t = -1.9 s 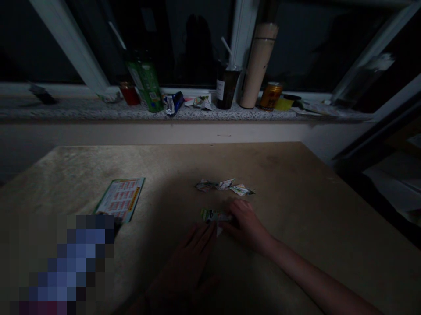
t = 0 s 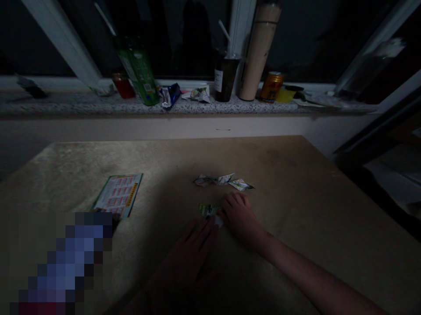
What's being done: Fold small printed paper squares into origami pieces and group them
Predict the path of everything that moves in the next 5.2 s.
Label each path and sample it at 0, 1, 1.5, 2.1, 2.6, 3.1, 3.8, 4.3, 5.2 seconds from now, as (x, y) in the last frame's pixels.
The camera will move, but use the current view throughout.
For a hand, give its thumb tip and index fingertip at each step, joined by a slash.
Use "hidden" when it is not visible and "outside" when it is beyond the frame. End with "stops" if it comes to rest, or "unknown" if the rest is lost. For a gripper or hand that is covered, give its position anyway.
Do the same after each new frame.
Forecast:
left hand: (215, 271)/(221, 230) (219, 274)/(223, 228) (218, 277)/(221, 232) (218, 278)/(221, 234) (219, 278)/(220, 233) (219, 280)/(222, 233) (218, 279)/(221, 233) (218, 280)/(221, 233) (219, 276)/(220, 233)
right hand: (219, 210)/(222, 209) (220, 211)/(221, 210) (227, 234)/(221, 224) (225, 244)/(218, 230) (227, 235)/(220, 227) (231, 229)/(225, 224) (232, 228)/(226, 220) (235, 223)/(228, 217) (233, 226)/(227, 216)

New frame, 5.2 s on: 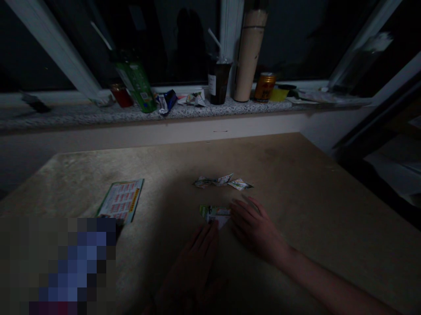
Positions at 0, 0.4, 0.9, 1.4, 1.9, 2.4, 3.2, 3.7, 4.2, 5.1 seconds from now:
green and white printed paper square: (216, 215) (214, 214) (215, 220) (213, 221) (215, 220) (217, 222) (219, 222) (219, 222) (219, 222) (215, 231)
left hand: (222, 275)/(222, 233) (217, 259)/(216, 225) (212, 248)/(214, 221) (213, 244)/(212, 217) (213, 236)/(216, 218) (215, 239)/(220, 226) (213, 234)/(220, 223) (213, 235)/(220, 226) (209, 233)/(219, 222) (201, 229)/(215, 217)
right hand: (234, 225)/(228, 216) (229, 244)/(221, 235) (232, 239)/(219, 223) (231, 234)/(222, 221) (230, 239)/(220, 233) (230, 234)/(219, 224) (231, 232)/(219, 225) (233, 236)/(221, 226) (232, 235)/(222, 224) (217, 226)/(217, 225)

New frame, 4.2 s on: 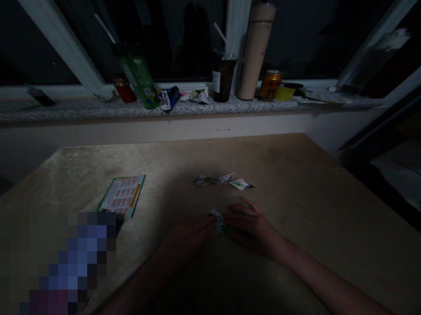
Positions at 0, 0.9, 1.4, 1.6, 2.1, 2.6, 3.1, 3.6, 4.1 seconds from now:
green and white printed paper square: (218, 221) (215, 230) (213, 225) (213, 224) (212, 219) (213, 219) stops
left hand: (208, 232)/(218, 221) (200, 228)/(215, 216) (209, 229)/(217, 211) (215, 244)/(220, 218) (226, 274)/(216, 229) (227, 271)/(215, 228) (228, 270)/(217, 228) (226, 277)/(217, 226) (229, 277)/(219, 227)
right hand: (231, 235)/(221, 223) (216, 225)/(217, 224) (218, 220)/(215, 219) (218, 221)/(216, 220) (219, 219)/(218, 222) (215, 223)/(212, 207) (216, 222)/(213, 211) (219, 222)/(211, 211) (230, 244)/(219, 228)

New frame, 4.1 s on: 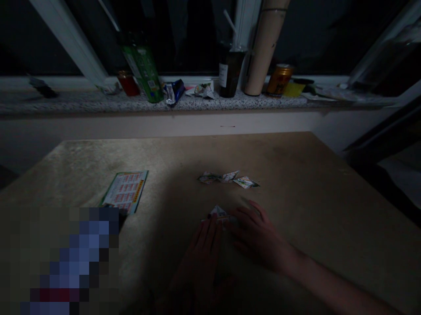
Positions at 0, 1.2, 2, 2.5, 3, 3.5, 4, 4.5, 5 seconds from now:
left hand: (232, 275)/(222, 225) (233, 272)/(223, 225) (230, 267)/(215, 225) (225, 269)/(206, 227) (222, 269)/(202, 225) (222, 266)/(206, 222) (232, 274)/(215, 224) (228, 266)/(217, 223) (222, 250)/(223, 220)
right hand: (234, 242)/(223, 226) (239, 229)/(234, 227) (232, 253)/(219, 227) (232, 252)/(219, 225) (233, 248)/(219, 226) (232, 247)/(219, 226) (231, 247)/(218, 225) (236, 230)/(227, 215) (237, 227)/(227, 215)

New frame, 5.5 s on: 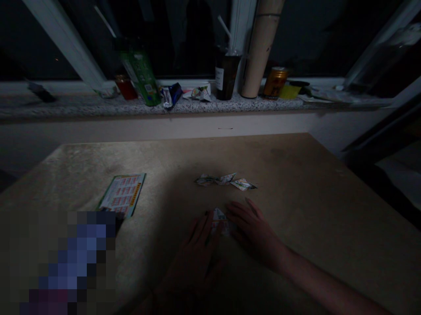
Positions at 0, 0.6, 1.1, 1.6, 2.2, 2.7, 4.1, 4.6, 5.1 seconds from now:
green and white printed paper square: (220, 221) (220, 224) (220, 221) (220, 228) (222, 230) (217, 230) (217, 227) (215, 224) (217, 227)
left hand: (221, 256)/(223, 224) (217, 241)/(215, 213) (211, 235)/(209, 209) (216, 234)/(215, 221) (215, 236)/(217, 222) (225, 232)/(228, 233) (228, 233)/(227, 239) (224, 227)/(220, 241) (229, 233)/(223, 244)
right hand: (234, 229)/(224, 217) (236, 227)/(231, 226) (238, 225)/(237, 229) (237, 227)/(236, 224) (232, 237)/(223, 233) (235, 234)/(222, 227) (231, 234)/(228, 244) (233, 237)/(226, 241) (231, 247)/(226, 245)

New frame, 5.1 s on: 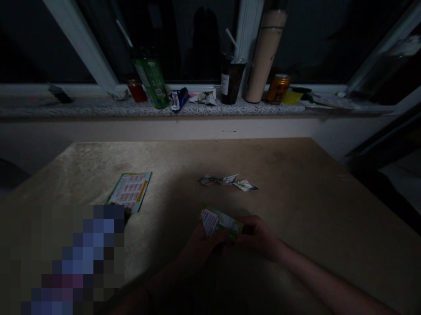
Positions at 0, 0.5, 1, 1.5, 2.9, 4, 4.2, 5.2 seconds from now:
green and white printed paper square: (220, 223) (217, 225) (217, 226) (221, 229) (222, 230) (235, 230) stops
left hand: (232, 229)/(225, 240) (230, 228)/(228, 240) (232, 234)/(227, 235) (221, 224)/(223, 234) (230, 229)/(231, 235) (223, 225)/(223, 240) (219, 225)/(220, 231) (217, 236)/(221, 227)
right hand: (233, 242)/(228, 241) (231, 221)/(234, 240) (230, 226)/(228, 247) (232, 223)/(235, 240) (238, 218)/(236, 238) (232, 225)/(222, 228) (231, 228)/(222, 231) (232, 227)/(225, 229)

